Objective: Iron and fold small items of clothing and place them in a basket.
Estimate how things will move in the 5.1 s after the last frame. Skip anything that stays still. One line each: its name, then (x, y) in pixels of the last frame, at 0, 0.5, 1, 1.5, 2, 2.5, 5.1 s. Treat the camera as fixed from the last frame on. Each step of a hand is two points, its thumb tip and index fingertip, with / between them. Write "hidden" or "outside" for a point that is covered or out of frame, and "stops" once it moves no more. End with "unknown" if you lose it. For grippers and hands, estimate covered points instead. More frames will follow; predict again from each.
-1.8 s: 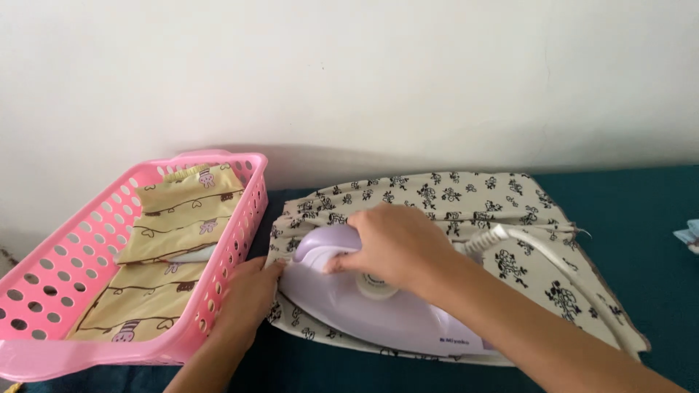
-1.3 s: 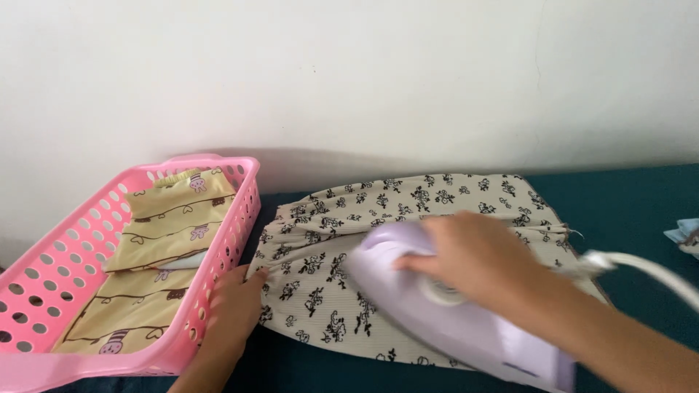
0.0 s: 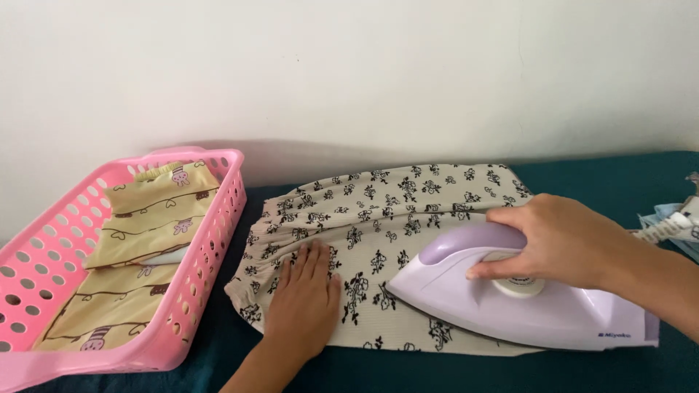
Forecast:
lilac clothes iron: (524, 293) (506, 283) (472, 275) (380, 302) (366, 293) (414, 298) (555, 279)
left hand: (335, 276)/(321, 245) (325, 279)/(307, 250) (292, 258)/(299, 245) (272, 245)/(291, 240) (264, 247)/(287, 242) (272, 259)/(288, 252) (488, 357)/(479, 369)
right hand: (474, 280)/(497, 247) (440, 266)/(475, 239) (411, 252)/(450, 234) (332, 298)/(370, 258) (310, 297)/(346, 251) (360, 299)/(398, 266) (498, 259)/(537, 241)

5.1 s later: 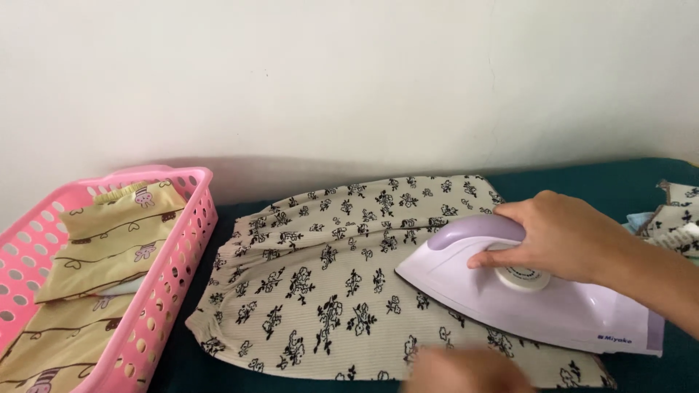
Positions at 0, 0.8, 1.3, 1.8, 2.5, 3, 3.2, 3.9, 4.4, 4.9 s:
lilac clothes iron: (530, 289) (522, 284) (577, 251) (627, 140) (643, 195) (639, 187) stops
cream shorts with black floral print: (371, 284) (371, 284) (371, 284) (371, 284) (371, 284) (395, 282) (389, 279) (421, 271) (438, 266) (444, 257)
left hand: (465, 372)/(457, 385) (359, 277)/(350, 249) (358, 279)/(350, 248) (360, 277)/(351, 249) (353, 291)/(349, 280) (264, 245)/(247, 241) (251, 235)/(238, 235) (299, 213)/(308, 211) (311, 197)/(321, 207) (317, 177)/(309, 186)
right hand: (473, 270)/(512, 249) (454, 254)/(493, 233) (520, 225)/(555, 203) (653, 148)/(649, 167) (673, 228)/(660, 235) (359, 324)/(365, 304) (292, 351)/(297, 335) (288, 257)/(287, 249) (322, 173)/(324, 185) (341, 149)/(321, 165)

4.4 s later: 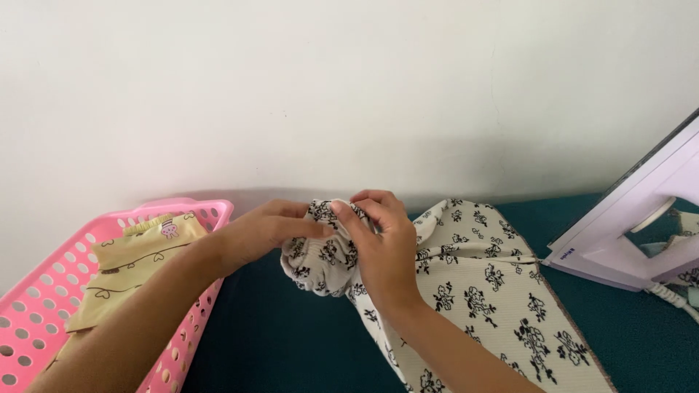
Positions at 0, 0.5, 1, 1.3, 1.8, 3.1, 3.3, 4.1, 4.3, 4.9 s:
cream shorts with black floral print: (453, 295) (458, 286) (423, 283) (411, 255) (335, 223) (398, 258) (427, 317) (420, 317) stops
left hand: (326, 227)/(335, 235) (331, 208)/(323, 216) (314, 179)/(319, 172) (284, 119)/(295, 116) (186, 70)/(210, 58) (161, 152)/(173, 162) (232, 241)/(231, 246) (353, 321)/(356, 298) (370, 329)/(349, 282) (400, 349)/(384, 296)
right hand: (337, 205)/(338, 215) (354, 182)/(335, 197) (360, 223)/(364, 210) (395, 243)/(412, 240) (425, 283)/(427, 272) (590, 189)/(578, 194) (529, 227)/(524, 224) (393, 356)/(386, 316) (406, 377)/(404, 322) (444, 316)/(446, 276)

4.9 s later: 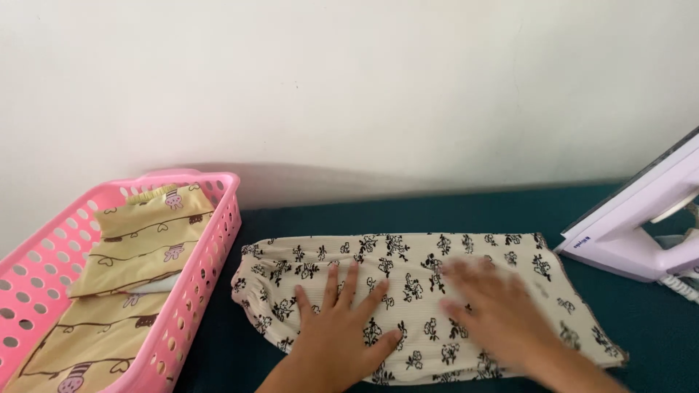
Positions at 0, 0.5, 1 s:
left hand: (398, 335)/(384, 282) (384, 308)/(370, 265) (368, 301)/(341, 265)
right hand: (444, 306)/(448, 266) (431, 282)/(433, 242) (456, 269)/(465, 246)

